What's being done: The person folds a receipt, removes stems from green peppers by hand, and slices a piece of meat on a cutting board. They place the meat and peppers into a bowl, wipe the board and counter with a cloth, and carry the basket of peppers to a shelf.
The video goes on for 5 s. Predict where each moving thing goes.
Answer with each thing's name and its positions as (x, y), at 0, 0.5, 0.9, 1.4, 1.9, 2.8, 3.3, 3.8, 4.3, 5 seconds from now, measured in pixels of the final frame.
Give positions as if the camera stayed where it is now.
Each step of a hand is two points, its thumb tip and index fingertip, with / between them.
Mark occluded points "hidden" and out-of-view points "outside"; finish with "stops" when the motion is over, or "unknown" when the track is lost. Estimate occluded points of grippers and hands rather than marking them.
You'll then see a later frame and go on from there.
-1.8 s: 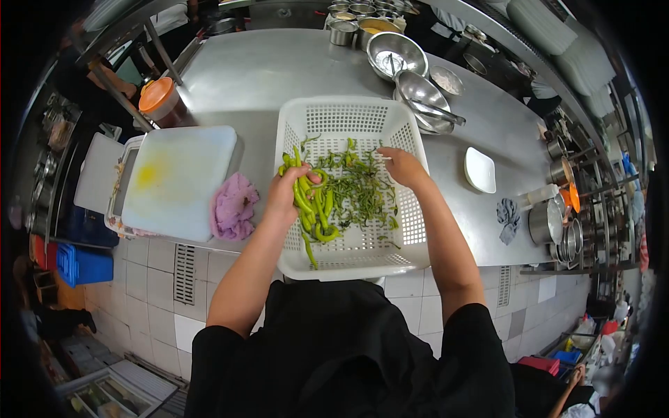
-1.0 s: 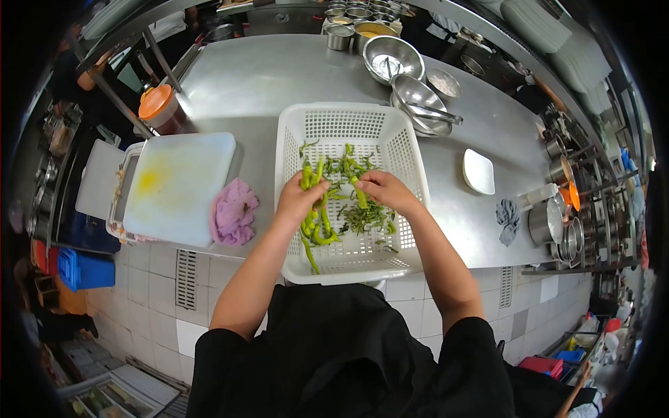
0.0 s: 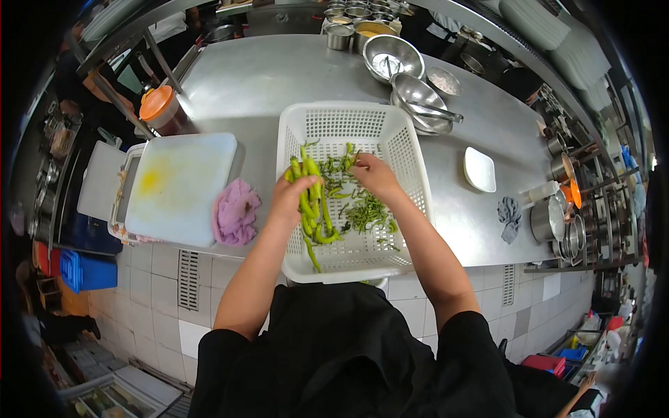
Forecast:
large bunch of green peppers: (307, 186) (301, 183) (312, 185) (303, 187) (296, 186) (323, 296) hidden hidden hidden hidden
small bunch of long green peppers: hidden hidden hidden hidden hidden (371, 220) (372, 220) (360, 194) (338, 190) (317, 182)
left hand: (315, 175)/(315, 167) (305, 169)/(310, 165) (323, 169)/(326, 167) (304, 164)/(311, 160) (291, 163)/(298, 157) (327, 279)/(329, 277) (345, 250)/(339, 239) (340, 320)/(340, 314) (327, 218)/(322, 204) (327, 174)/(326, 179)
right hand: (355, 163)/(353, 158) (343, 191)/(343, 185) (323, 169)/(328, 177) (325, 148)/(321, 157) (332, 212)/(340, 208) (385, 240)/(385, 226) (384, 240)/(387, 225) (363, 207)/(361, 197) (339, 187)/(339, 180) (340, 200)/(343, 205)

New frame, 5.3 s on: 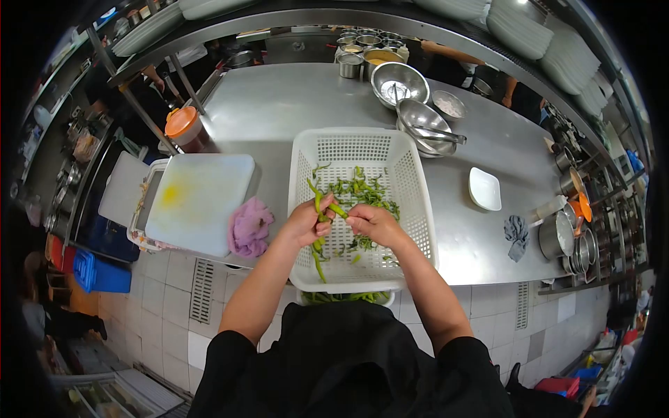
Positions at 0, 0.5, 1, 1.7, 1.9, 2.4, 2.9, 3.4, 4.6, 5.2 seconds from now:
small bunch of long green peppers: (323, 205) (324, 200) (321, 203) (297, 193) (305, 194) (298, 195) (319, 200) (319, 203) (312, 198) (320, 213)
green pepper: hidden hidden hidden (331, 207) (323, 197) (313, 202) hidden hidden hidden hidden
green pepper: hidden hidden hidden (317, 239) (317, 239) (317, 239) (332, 200) (325, 199) hidden hidden
left hand: (328, 191)/(332, 200) (329, 190)/(329, 200) (323, 187)/(328, 201) (303, 179)/(303, 186) (315, 180)/(311, 188) (305, 179)/(309, 184) (329, 190)/(329, 195) (329, 192)/(333, 197) (321, 185)/(320, 187) (327, 194)/(329, 202)
right hand: (348, 218)/(349, 220) (340, 217)/(344, 217) (343, 214)/(340, 220) (339, 213)/(345, 212) (332, 204)/(335, 202) (316, 236)/(324, 230) (341, 193)/(341, 194) (341, 187)/(341, 189) (342, 203)/(343, 204) (337, 223)/(334, 223)

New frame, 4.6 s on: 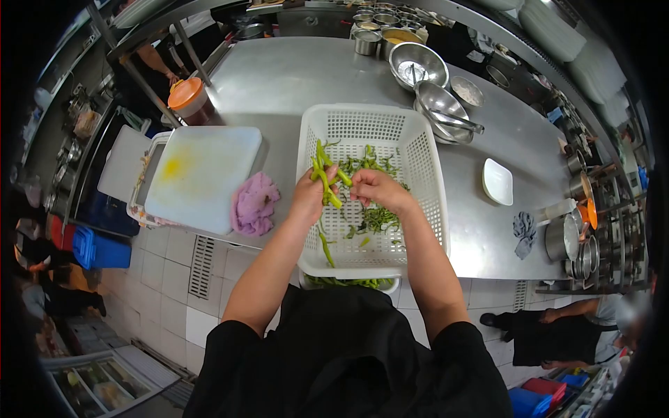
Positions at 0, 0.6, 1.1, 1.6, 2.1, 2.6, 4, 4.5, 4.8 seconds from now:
small bunch of long green peppers: (323, 178) (331, 194) (319, 177) (320, 178) (341, 184) (343, 185) (373, 223) (406, 334) (377, 324)
thin green pepper: (326, 249) (326, 249) (327, 250) (347, 225) (352, 174) hidden hidden hidden hidden
left hand: (334, 164)/(332, 166) (339, 174)/(341, 182) (325, 168)/(326, 168) (328, 167)/(329, 169) (352, 187)/(344, 181) (353, 191)/(346, 185) (376, 234)/(386, 192) (406, 336)/(426, 319) (379, 324)/(389, 308)
right hand: (355, 185)/(356, 185) (349, 206)/(346, 205) (322, 230)/(330, 228) (340, 204)/(342, 192) (358, 164)/(359, 170) (364, 165)/(367, 171) (398, 216)/(379, 199) (421, 323)/(412, 310) (390, 312)/(380, 304)

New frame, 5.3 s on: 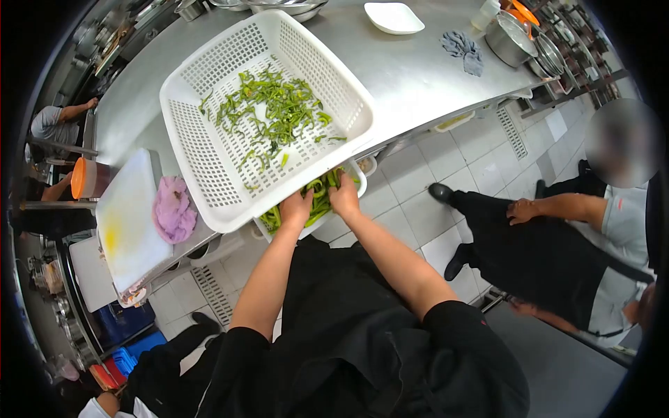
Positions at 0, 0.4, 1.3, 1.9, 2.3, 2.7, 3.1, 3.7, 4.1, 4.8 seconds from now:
white perforated plastic basket: (267, 118) (267, 118) (267, 118) (267, 118) (198, 156) (129, 328) (139, 328) (105, 263) (110, 244) (100, 283)
pile of green pepper stems: (274, 110) (274, 110) (274, 110) (274, 110) (213, 144) (149, 309) (160, 310) hidden hidden (150, 239)
left hand: (311, 185)/(300, 177) (313, 190)/(306, 180) (250, 248)/(248, 246) (251, 253)/(254, 257) (164, 301)/(167, 269) outside/(153, 415) outside/(150, 407) (60, 226)/(61, 228) (78, 216)/(77, 214) (81, 321)/(72, 312)
right hand: (330, 182)/(338, 169) (327, 182)/(330, 164) (377, 182)/(381, 180) (406, 98)/(402, 94) (305, 137)/(291, 116) (188, 294)/(169, 265) (182, 273)/(165, 260) (133, 271)/(132, 277) (137, 278)/(138, 281) (136, 301)/(139, 302)

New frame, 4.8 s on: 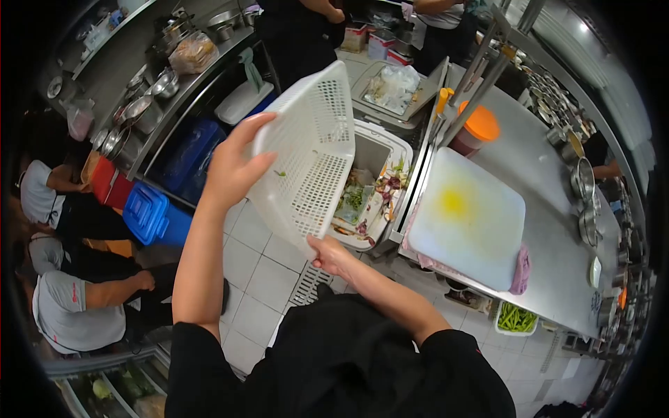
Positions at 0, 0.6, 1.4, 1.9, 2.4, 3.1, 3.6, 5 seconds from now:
white perforated plastic basket: (306, 159) (298, 179) (306, 199) (302, 185) (215, 166) (186, 110) (272, 52) (349, 7)
left hand: (273, 157)/(271, 117) (234, 220)/(230, 203) (248, 243)/(244, 229) (247, 241)/(241, 228) (177, 234)/(170, 226) (156, 145)/(159, 144) (206, 136)/(202, 138) (288, 73)/(287, 77)
right hand: (309, 235)/(305, 236) (364, 236)/(370, 228) (325, 223)/(331, 214) (321, 220)/(324, 218) (344, 172)/(347, 166) (227, 121)/(238, 118) (315, 69)/(320, 70) (378, 25)/(381, 28)

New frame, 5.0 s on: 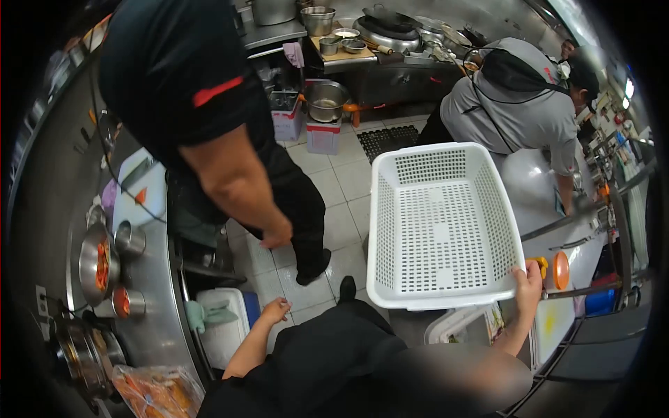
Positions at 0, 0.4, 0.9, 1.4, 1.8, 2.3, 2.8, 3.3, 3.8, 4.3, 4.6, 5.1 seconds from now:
white perforated plastic basket: (443, 228) (410, 125) (316, 29) (251, 30) (240, 33) (221, 30) hidden hidden hidden hidden hidden hidden
left hand: (290, 302)/(285, 302) (275, 290)/(271, 296) (265, 267)/(263, 274) (303, 273)/(294, 276) (335, 230)/(339, 238) (326, 214)/(326, 217) (374, 230)/(370, 245) (453, 314)/(422, 332) outside outside outside outside/(537, 417)
right hand: (517, 266)/(518, 265) (469, 163)/(472, 165) (368, 59)/(373, 63) (278, 31)/(284, 33) (261, 33)/(261, 36) (268, 139)/(270, 140) (338, 221)/(335, 226) (312, 326)/(304, 324) outside outside outside outside

